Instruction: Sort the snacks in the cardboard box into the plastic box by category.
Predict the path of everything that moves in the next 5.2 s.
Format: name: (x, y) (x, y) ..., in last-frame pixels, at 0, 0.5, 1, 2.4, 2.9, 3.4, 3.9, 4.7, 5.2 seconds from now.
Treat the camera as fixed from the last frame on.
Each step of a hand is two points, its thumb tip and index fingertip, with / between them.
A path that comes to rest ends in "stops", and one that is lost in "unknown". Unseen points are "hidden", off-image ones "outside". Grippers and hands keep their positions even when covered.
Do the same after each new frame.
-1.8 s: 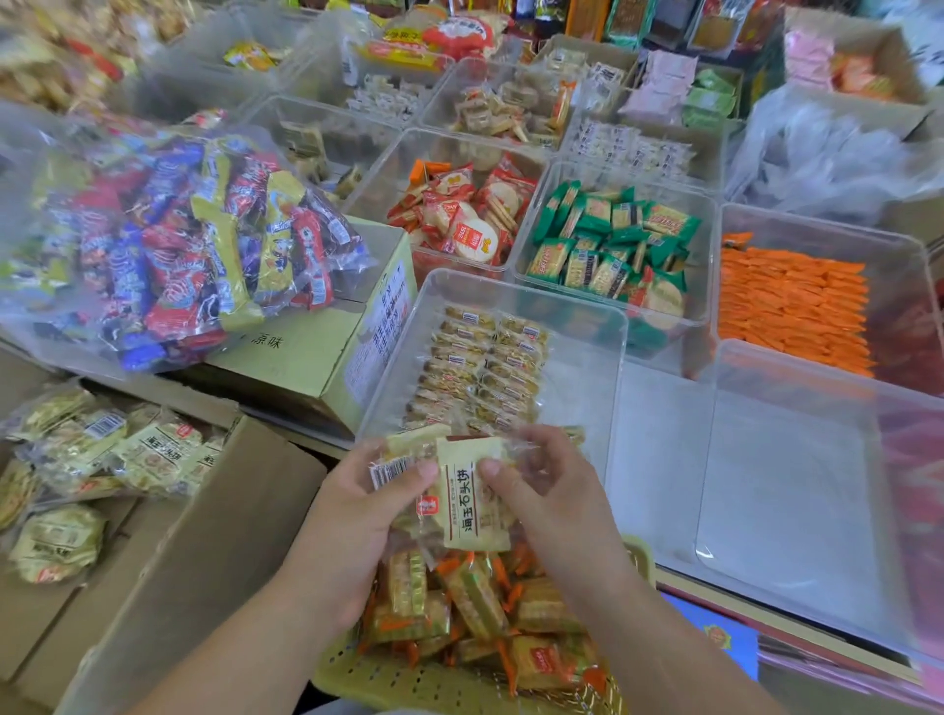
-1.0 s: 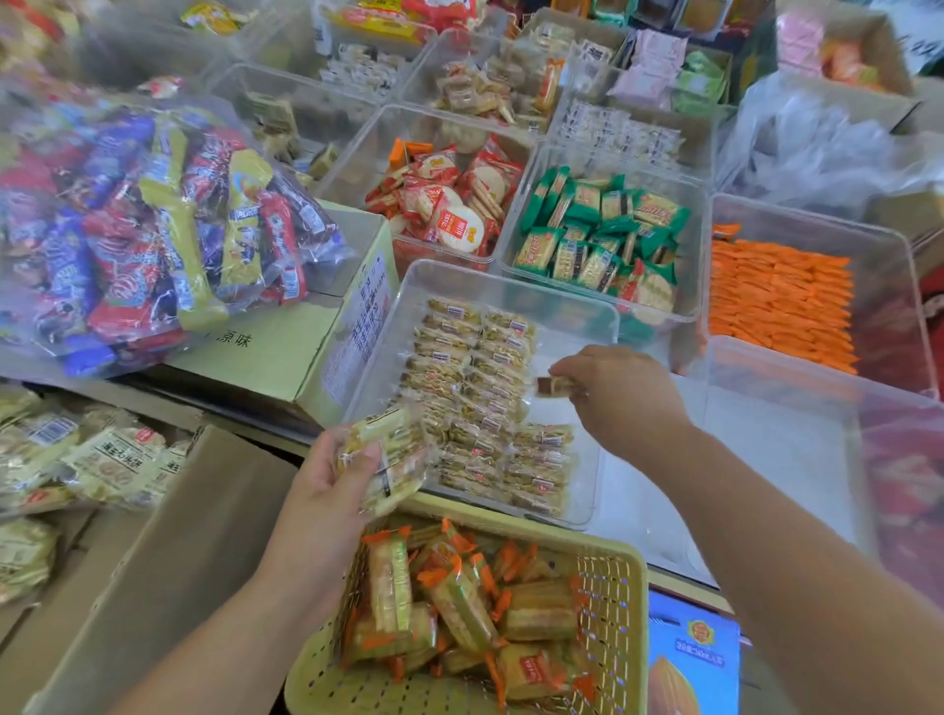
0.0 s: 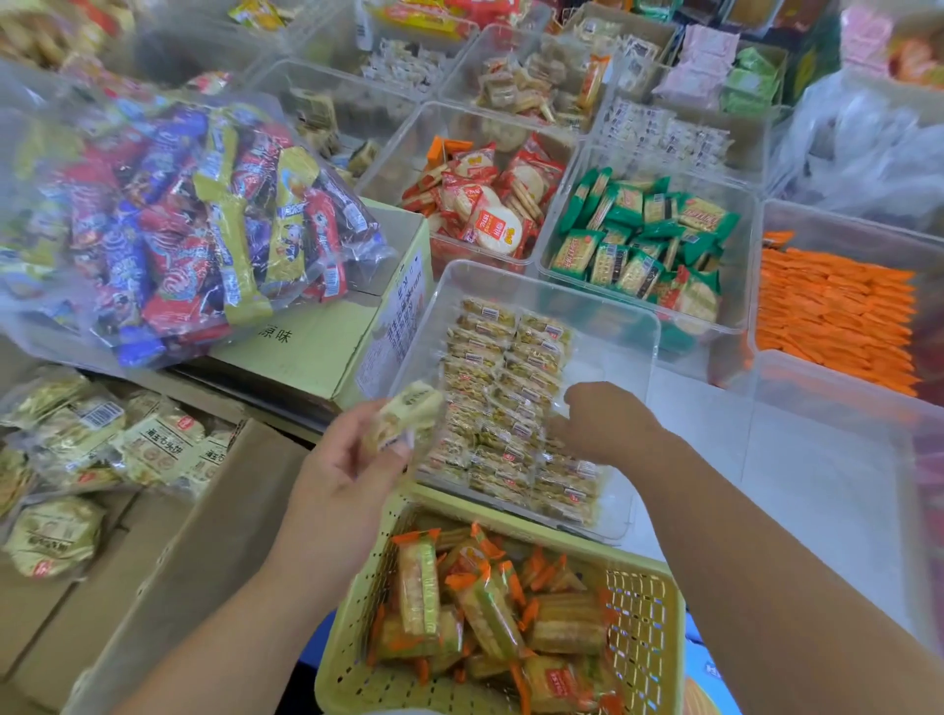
pale yellow cracker packet: (563, 439) hidden hidden (570, 420) stops
pale yellow cracker packet: (406, 420) (513, 476) (518, 459) (466, 444) hidden hidden hidden hidden hidden
pale yellow cracker packet: hidden hidden hidden hidden (182, 592) (182, 592) (152, 603) outside (72, 628)
pale yellow cracker packet: hidden hidden hidden hidden (145, 697) (145, 697) (145, 697) (89, 709) (92, 576)
pale yellow cracker packet: (53, 537) (53, 537) (53, 537) (53, 537) (53, 537) (50, 544) (70, 547) (130, 592) (148, 618)
pale yellow cracker packet: hidden hidden hidden hidden hidden hidden hidden (65, 590) (106, 591)
pale yellow cracker packet: hidden hidden hidden outside outside outside (44, 492) (89, 522) (111, 521)
left hand: (406, 440)/(410, 407) (477, 529)/(498, 442) (523, 487)/(523, 418) (360, 526)/(350, 475) (10, 550)/outside (68, 535)/outside (74, 525)/(17, 482) (82, 569)/(84, 529) (98, 572)/(95, 509)
right hand: (553, 412)/(571, 422) (551, 477)/(541, 433) (517, 480)/(513, 437) (446, 437)/(463, 449) (88, 604)/(130, 587) (123, 594)/(164, 556) (158, 608)/(189, 575) (94, 707)/(117, 677) (65, 604)/(120, 560)

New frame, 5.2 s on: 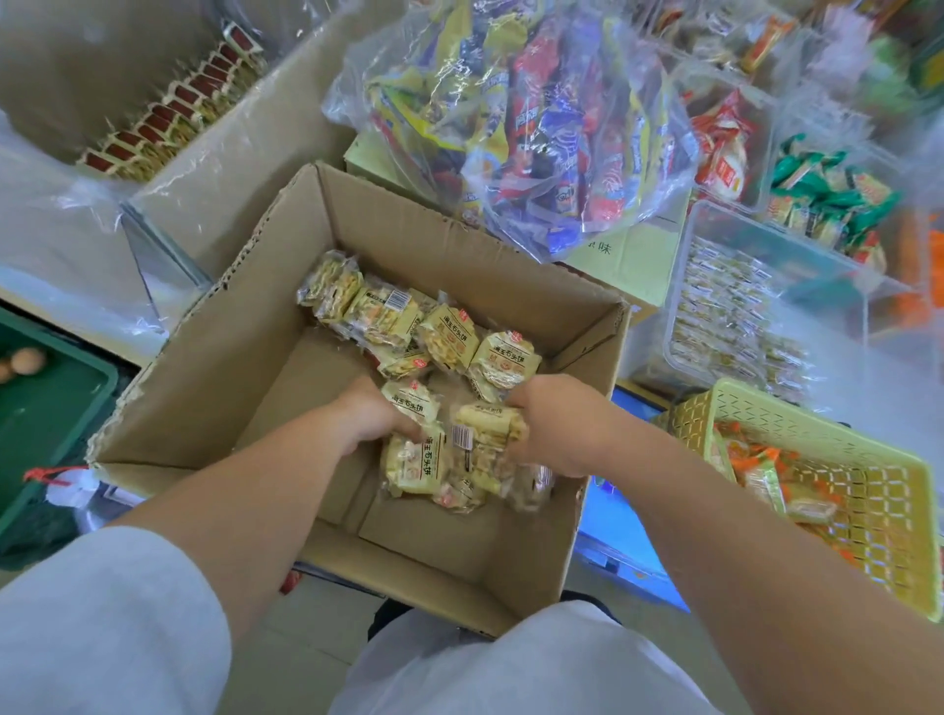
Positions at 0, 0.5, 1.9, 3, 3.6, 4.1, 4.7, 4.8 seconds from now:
pale yellow cracker packet: (509, 469) (552, 402) (787, 381) outside (910, 365) (859, 297) (808, 289) (809, 300)
pale yellow cracker packet: (484, 435) (543, 356) (772, 316) (829, 341) (812, 343) (785, 322) stops
pale yellow cracker packet: (457, 484) (477, 484) (654, 385) (802, 370) (779, 355) (752, 327) stops
pale yellow cracker packet: (415, 460) (448, 502) (632, 365) (805, 335) (778, 323) (750, 303) stops
pale yellow cracker packet: (410, 401) (463, 448) (607, 357) hidden hidden hidden hidden hidden
left hand: (427, 441)/(373, 392) (455, 478)/(436, 431) (658, 377)/(666, 358) (884, 347)/(775, 331) (827, 346)/(766, 311) (828, 320)/(704, 293) (807, 326)/(724, 296) (810, 325)/(717, 294)
right hand: (505, 449)/(518, 422) (560, 384)/(563, 354) (828, 375)/(760, 325) outside (921, 369)/(901, 329) (872, 302)/(882, 267) (841, 287)/(826, 281) (835, 296)/(828, 298)

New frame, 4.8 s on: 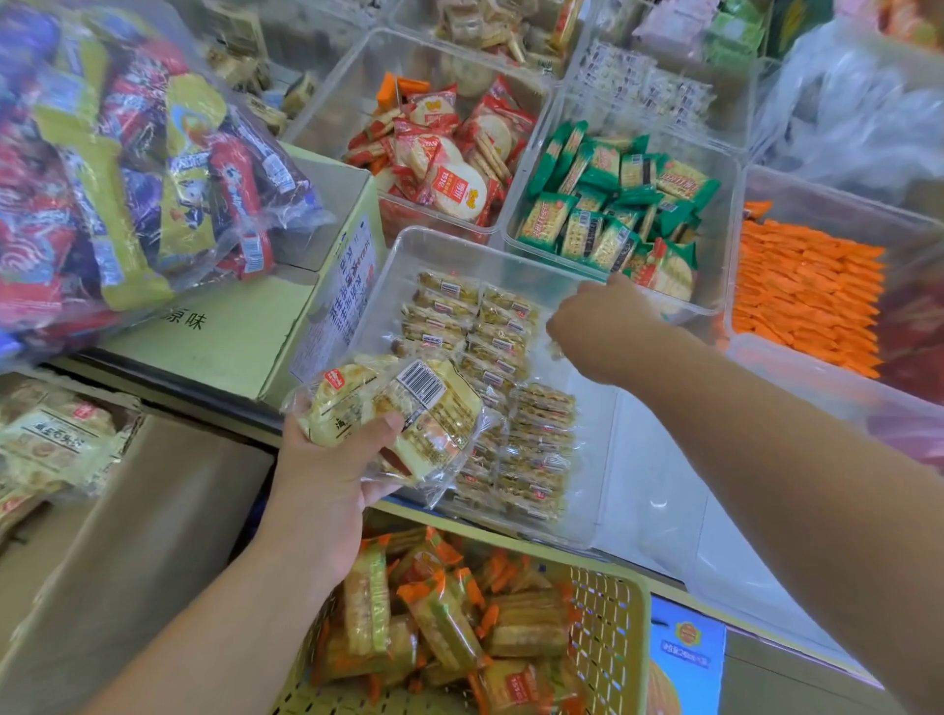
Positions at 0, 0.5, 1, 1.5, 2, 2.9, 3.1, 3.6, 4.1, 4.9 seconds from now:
pale yellow cracker packet: (558, 342) (542, 384) (540, 391) (548, 385) stops
pale yellow cracker packet: (431, 413) (430, 412) (424, 398) (474, 445) (596, 395) (536, 425) (543, 382) (547, 348) (539, 372) (551, 366)
pale yellow cracker packet: (383, 417) (384, 417) (373, 409) (420, 465) (455, 452) (480, 411) (472, 409) (450, 415) (439, 405) (508, 450)
pale yellow cracker packet: (342, 401) (341, 400) (331, 390) (377, 431) (378, 423) (424, 404) (406, 395) (385, 400) (371, 396) (454, 425)
left hand: (400, 426)/(340, 371) (394, 424)/(330, 370) (378, 410)/(346, 377) (445, 467)/(425, 425) (447, 481)/(397, 410) (502, 448)/(436, 376) (476, 429)/(410, 367) (446, 440)/(396, 369) (442, 433)/(363, 360) (483, 439)/(441, 358)
right hand: (582, 336)/(572, 339) (533, 375)/(555, 390) (526, 375)/(550, 368) (488, 503)/(480, 412) (619, 404)/(609, 385) (482, 489)/(516, 375) (519, 412)/(521, 363) (575, 342)/(558, 347) (560, 363)/(553, 373) (530, 382)/(504, 407)

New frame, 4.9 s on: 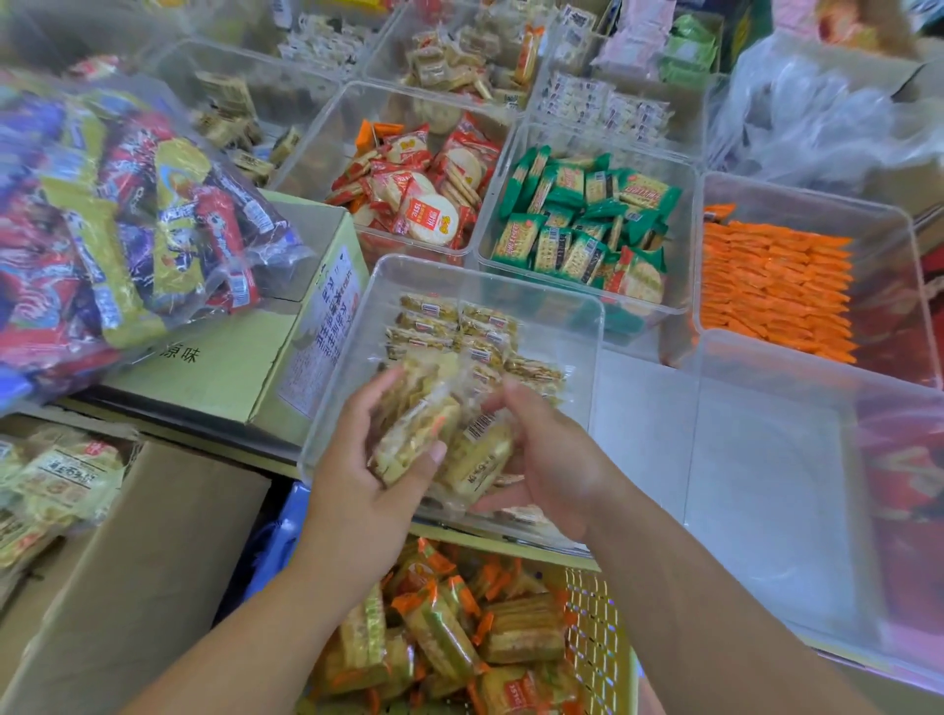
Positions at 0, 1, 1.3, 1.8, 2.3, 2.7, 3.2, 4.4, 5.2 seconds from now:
pale yellow cracker packet: (478, 451) (529, 346) (525, 354) (536, 355) stops
pale yellow cracker packet: (417, 427) (393, 427) (383, 423) (379, 431) (460, 443) (496, 407) (536, 306) (535, 340) (534, 342)
pale yellow cracker packet: (404, 392) (389, 392) (380, 393) (365, 392) (438, 451) (416, 430) (379, 420) (370, 416) (354, 457)
left hand: (446, 439)/(402, 367) (411, 439)/(379, 385) (397, 425)/(359, 376) (410, 442)/(327, 375) (491, 517)/(443, 417) (435, 454)/(430, 400) (383, 437)/(374, 403) (379, 422)/(363, 401) (329, 414)/(349, 418)
right hand: (494, 386)/(474, 412) (555, 345)/(548, 347) (554, 354)/(551, 364) (474, 361)/(474, 380) (467, 394)/(445, 413) (519, 399)/(497, 403) (582, 320)/(541, 302) (481, 357)/(529, 321) (411, 489)/(353, 413)

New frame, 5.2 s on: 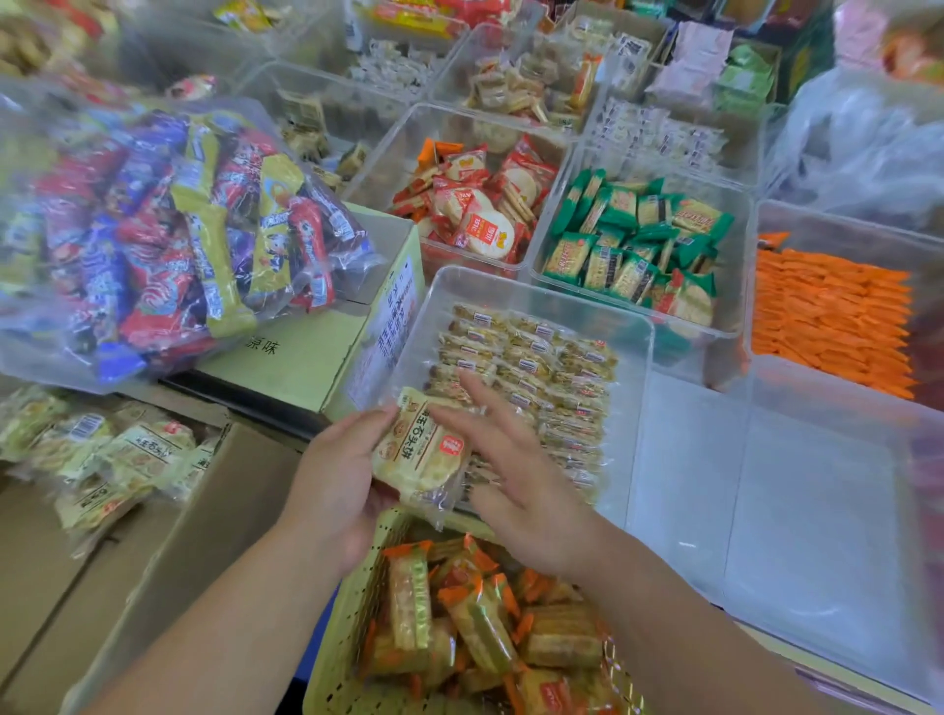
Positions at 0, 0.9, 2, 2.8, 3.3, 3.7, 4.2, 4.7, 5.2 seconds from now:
pale yellow cracker packet: (422, 450) (394, 453) hidden hidden hidden hidden hidden hidden hidden
pale yellow cracker packet: (192, 467) (192, 467) (163, 486) (173, 508) (147, 545) (37, 566) (89, 599) (149, 575) (211, 569)
pale yellow cracker packet: (146, 448) (146, 448) (146, 448) (126, 470) (108, 512) (94, 616) (126, 645) (16, 541) (93, 532)
pale yellow cracker packet: (97, 504) (97, 504) (78, 501) hidden hidden (89, 644) (99, 676) outside (9, 572)
pale yellow cracker packet: hidden hidden (134, 520) (134, 520) (134, 520) (62, 680) outside outside (4, 652)
left hand: (398, 410)/(417, 414) (334, 480)/(349, 453) (76, 459)/(97, 499) (121, 486)/(112, 505) (100, 524)/(126, 546) (93, 620)/(104, 604) (105, 662)/(143, 620) outside/(22, 529) (103, 560)/(88, 519)
right hand: (475, 483)/(427, 408) (391, 476)/(405, 461) (136, 454)/(178, 460) (125, 478)/(238, 473) (90, 530)/(178, 533) outside/(49, 526) (61, 616)/(68, 570) (129, 570)/(161, 529) (220, 536)/(236, 497)

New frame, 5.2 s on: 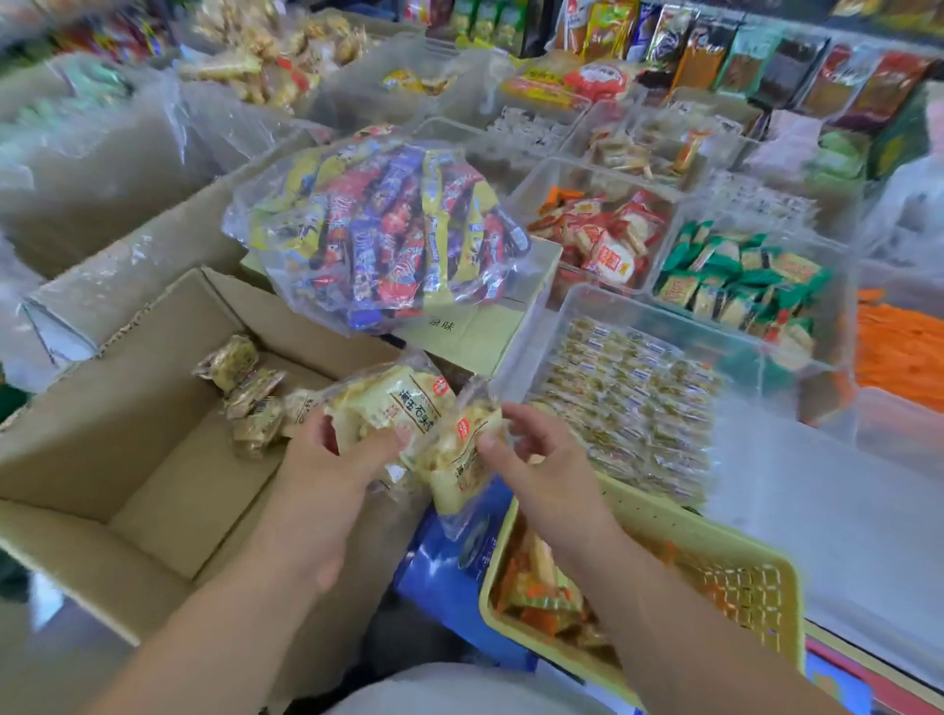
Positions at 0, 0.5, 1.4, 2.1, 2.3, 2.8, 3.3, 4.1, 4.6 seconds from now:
pale yellow cracker packet: (463, 454) (578, 424) (548, 426) (559, 418) stops
pale yellow cracker packet: (398, 410) (510, 402) (447, 398) (484, 405) (514, 415) (618, 357) (554, 394) (572, 392) (572, 392)
pale yellow cracker packet: (361, 420) (475, 406) (416, 400) (440, 410) (468, 417) (456, 399) (447, 405) (496, 419) (604, 370)
pale yellow cracker packet: (381, 460) (513, 441) (454, 427) (492, 463) (508, 480) (502, 431) (494, 431) (504, 476) (492, 428)
left hand: (408, 428)/(391, 403) (512, 423)/(490, 393) (454, 420)/(428, 394) (481, 421)/(461, 402) (514, 420)/(493, 414) (460, 383)/(460, 380) (436, 399)/(450, 387) (499, 404)/(512, 389) (444, 381)/(464, 413)
right hand: (480, 427)/(491, 403) (581, 415)/(578, 396) (545, 444)/(537, 399) (541, 423)/(527, 346) (563, 431)/(519, 384) (623, 362)/(629, 359) (536, 400)/(551, 404) (490, 477)/(493, 388) (587, 367)/(599, 353)

